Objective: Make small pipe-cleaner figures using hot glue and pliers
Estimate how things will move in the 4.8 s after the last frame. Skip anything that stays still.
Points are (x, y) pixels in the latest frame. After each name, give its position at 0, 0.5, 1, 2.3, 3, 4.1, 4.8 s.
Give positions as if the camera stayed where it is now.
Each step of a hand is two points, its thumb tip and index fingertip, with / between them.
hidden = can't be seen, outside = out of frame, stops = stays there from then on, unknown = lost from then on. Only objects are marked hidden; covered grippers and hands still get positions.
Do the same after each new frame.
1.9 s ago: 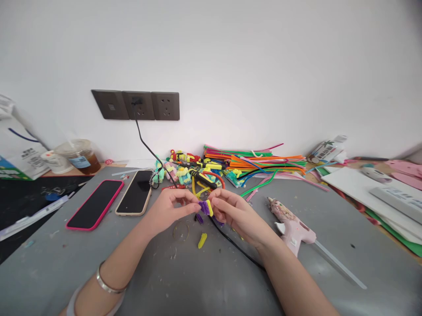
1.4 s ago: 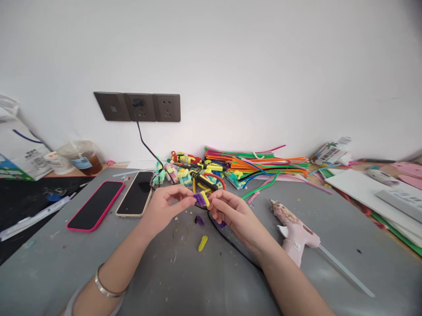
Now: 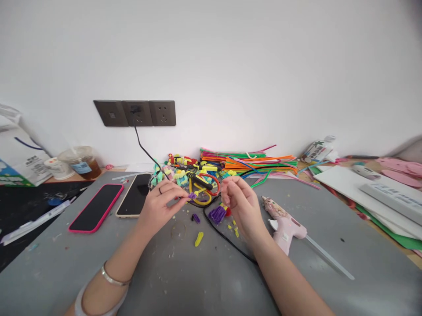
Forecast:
pink hot glue gun: (286, 225) (286, 225) (303, 213) (243, 217) (242, 218) (288, 229) (285, 228)
purple and yellow pipe-cleaner piece: (193, 197) (193, 194) (193, 196) (189, 209) (188, 208) (196, 209) (195, 206)
left hand: (186, 195)/(187, 200) (184, 194)/(182, 200) (187, 196)/(184, 199) (184, 206)/(182, 211) (183, 203)/(180, 211) (192, 205)/(187, 209) (191, 203)/(187, 207)
right hand: (228, 181)/(226, 184) (286, 239)/(280, 239) (293, 230)/(282, 232) (243, 234)/(221, 237) (242, 235)/(228, 246) (293, 251)/(279, 238) (238, 228)/(231, 228)

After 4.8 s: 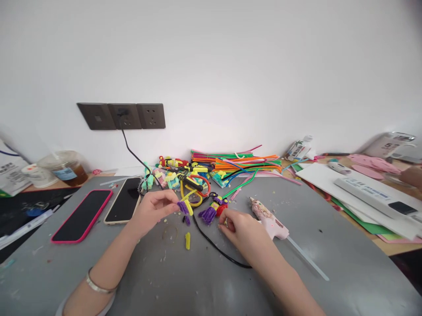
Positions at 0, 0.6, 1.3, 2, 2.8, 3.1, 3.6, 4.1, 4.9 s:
pink hot glue gun: (270, 222) (270, 222) (270, 222) (270, 222) (270, 222) (270, 222) (270, 222) (265, 227) (271, 231)
purple and yellow pipe-cleaner piece: (185, 208) (185, 210) (186, 210) (187, 217) (186, 218) (187, 219) (187, 219) (194, 218) (173, 219)
left hand: (181, 205)/(177, 210) (181, 207)/(177, 211) (181, 207)/(176, 212) (181, 215)/(179, 217) (183, 215)/(179, 219) (182, 216)/(179, 219) (182, 216)/(179, 219) (190, 216)/(187, 219) (167, 220)/(163, 231)
right hand: (227, 227)/(221, 227) (227, 224)/(223, 229) (226, 225)/(222, 227) (199, 210)/(204, 221) (192, 210)/(199, 220) (191, 209)/(198, 220) (194, 208)/(200, 215) (271, 227)/(270, 231) (270, 246)/(273, 261)

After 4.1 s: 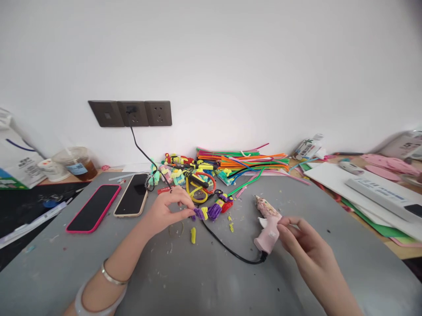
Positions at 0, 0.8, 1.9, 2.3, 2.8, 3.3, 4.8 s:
pink hot glue gun: (272, 224) (277, 228) (278, 229) (276, 226) (285, 224) (284, 209) (258, 210)
purple and yellow pipe-cleaner piece: (201, 213) (180, 212) stops
short purple pipe-cleaner piece: (192, 216) (192, 216) (197, 209) (199, 206) (198, 196) (198, 199) (196, 199)
left hand: (196, 211)/(193, 214) (174, 215)/(170, 225) (189, 217)/(187, 220) (195, 207)/(199, 209) (204, 198)/(201, 199) (203, 202)/(201, 204) (201, 200)/(195, 197)
right hand: (278, 224)/(277, 228) (276, 243)/(278, 258) (277, 245)/(278, 260) (273, 242)/(267, 243) (272, 241)/(264, 237) (274, 233)/(273, 220) (247, 230)/(245, 244)

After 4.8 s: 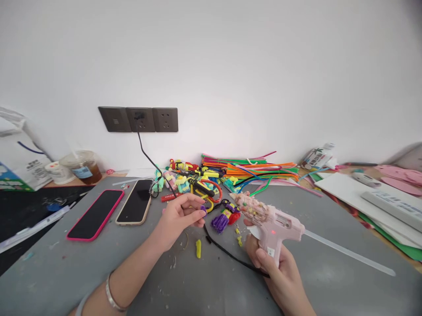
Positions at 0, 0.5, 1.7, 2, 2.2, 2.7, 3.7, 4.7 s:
pink hot glue gun: (271, 224) (258, 229) (254, 232) (255, 232) (255, 231) (294, 223) (291, 237) (291, 237)
short purple pipe-cleaner piece: (203, 209) (209, 215) (208, 214) (207, 212) (207, 211) (202, 206) (196, 199) (189, 193)
left hand: (209, 211)/(202, 207) (207, 213)/(205, 214) (206, 213)/(205, 216) (204, 213)/(204, 215) (203, 212)/(203, 213) (197, 205)/(197, 207) (194, 200)/(192, 200) (188, 195)/(187, 196)
right hand: (258, 246)/(257, 262) (258, 255)/(246, 256) (255, 255)/(241, 257) (255, 255)/(242, 255) (254, 254)/(243, 257) (296, 237)/(268, 225) (290, 260)/(284, 261) (218, 222)/(209, 229)

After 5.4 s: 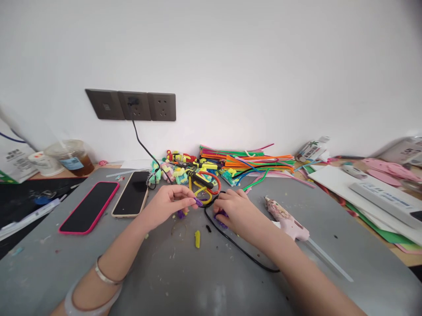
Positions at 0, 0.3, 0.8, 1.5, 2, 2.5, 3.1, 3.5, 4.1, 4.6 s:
short purple pipe-cleaner piece: hidden hidden (215, 197) (205, 200) stops
right hand: (220, 212)/(216, 216) (219, 214)/(215, 216) (213, 194)/(216, 200) (205, 198)/(207, 203) stops

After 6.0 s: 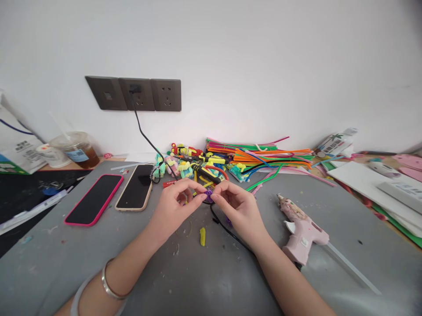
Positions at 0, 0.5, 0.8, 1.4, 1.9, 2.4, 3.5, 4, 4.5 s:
pink hot glue gun: (303, 229) (303, 229) (303, 229) (303, 229) (303, 229) (303, 229) (290, 211) (268, 212) (259, 222)
right hand: (212, 193)/(214, 199) (213, 194)/(213, 200) (212, 193)/(214, 200) (211, 195)/(212, 201) (211, 196)/(214, 200) (303, 244)/(296, 242) (293, 254)/(274, 252) (273, 235)/(244, 221) (258, 244)/(236, 234)

